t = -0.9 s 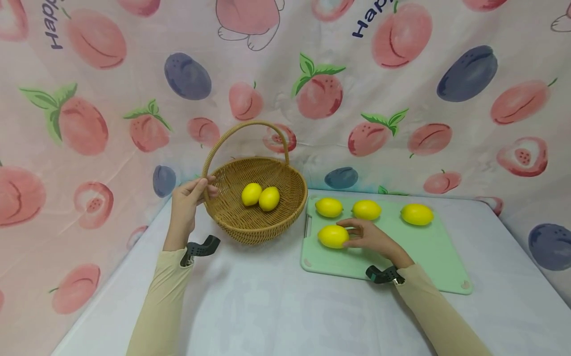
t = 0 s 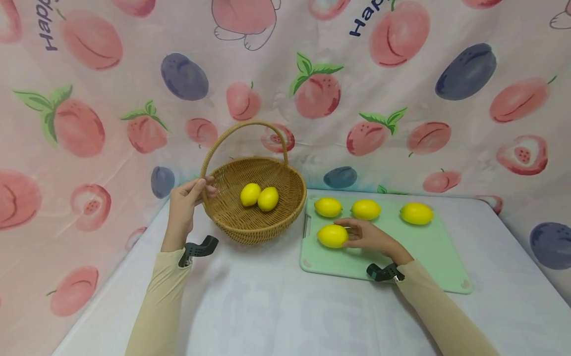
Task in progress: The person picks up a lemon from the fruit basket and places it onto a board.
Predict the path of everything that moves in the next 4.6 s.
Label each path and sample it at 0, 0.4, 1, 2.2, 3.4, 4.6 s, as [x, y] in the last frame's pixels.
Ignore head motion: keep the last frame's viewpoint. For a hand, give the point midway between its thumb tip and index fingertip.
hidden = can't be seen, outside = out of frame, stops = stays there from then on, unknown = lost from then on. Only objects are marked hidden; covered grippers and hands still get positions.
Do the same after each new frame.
right hand: [338, 233] [337, 233] [339, 233] [304, 183] [256, 179] [267, 191]

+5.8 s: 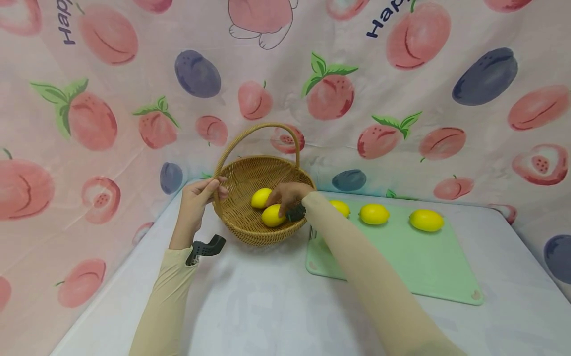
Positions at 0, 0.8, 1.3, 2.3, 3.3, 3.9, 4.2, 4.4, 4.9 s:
yellow lemon: [273, 216] [269, 217] [268, 220] [266, 212] [266, 192] [284, 189] [298, 197] [313, 203] [353, 214]
right hand: [274, 210] [269, 212] [268, 216] [267, 207] [269, 190] [288, 189] [303, 196] [317, 202] [355, 213]

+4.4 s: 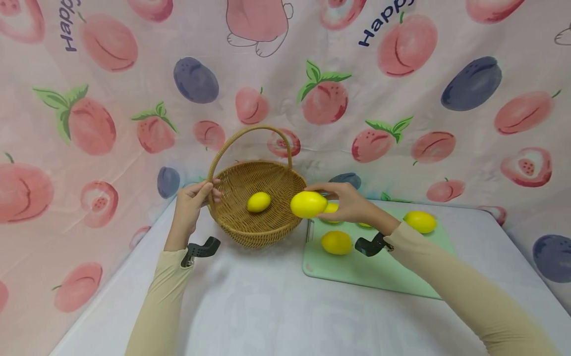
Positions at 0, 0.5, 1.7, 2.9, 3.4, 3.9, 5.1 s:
yellow lemon: [309, 205] [347, 215] [372, 236] [377, 240] stops
right hand: [313, 204] [350, 215] [374, 235] [379, 238] [377, 239] [377, 238] [369, 199]

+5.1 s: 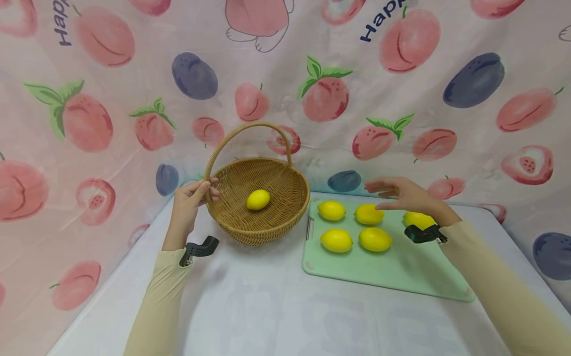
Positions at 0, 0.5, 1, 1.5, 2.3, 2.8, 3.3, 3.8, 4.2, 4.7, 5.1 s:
yellow lemon: [258, 200] [258, 200] [258, 200] [258, 200] [258, 200] [258, 200] [256, 199] [263, 209] [262, 209] [261, 217] [261, 223]
right hand: [370, 197] [333, 180] [291, 178] [263, 177] [252, 184] [254, 190] [257, 195] [261, 200] [263, 204] [262, 211] [264, 220]

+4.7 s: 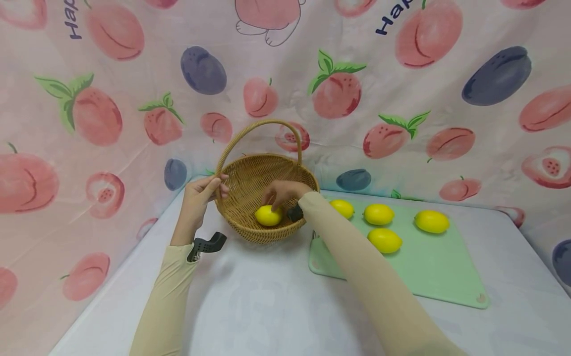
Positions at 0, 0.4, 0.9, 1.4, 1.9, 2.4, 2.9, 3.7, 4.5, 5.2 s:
yellow lemon: [269, 216] [268, 221] [268, 222] [268, 223] [269, 223] [268, 223] [269, 222] [263, 198] [290, 192] [332, 206]
right hand: [269, 209] [271, 218] [269, 220] [268, 222] [269, 223] [270, 223] [269, 222] [267, 197] [294, 190] [337, 205]

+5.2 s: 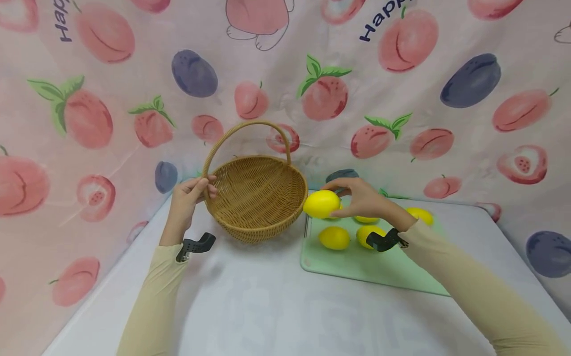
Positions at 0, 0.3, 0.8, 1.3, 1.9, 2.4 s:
yellow lemon: [321, 204] [347, 208] [387, 220] [408, 233] [415, 242] hidden
right hand: [326, 203] [351, 208] [390, 219] [412, 232] [419, 241] unknown

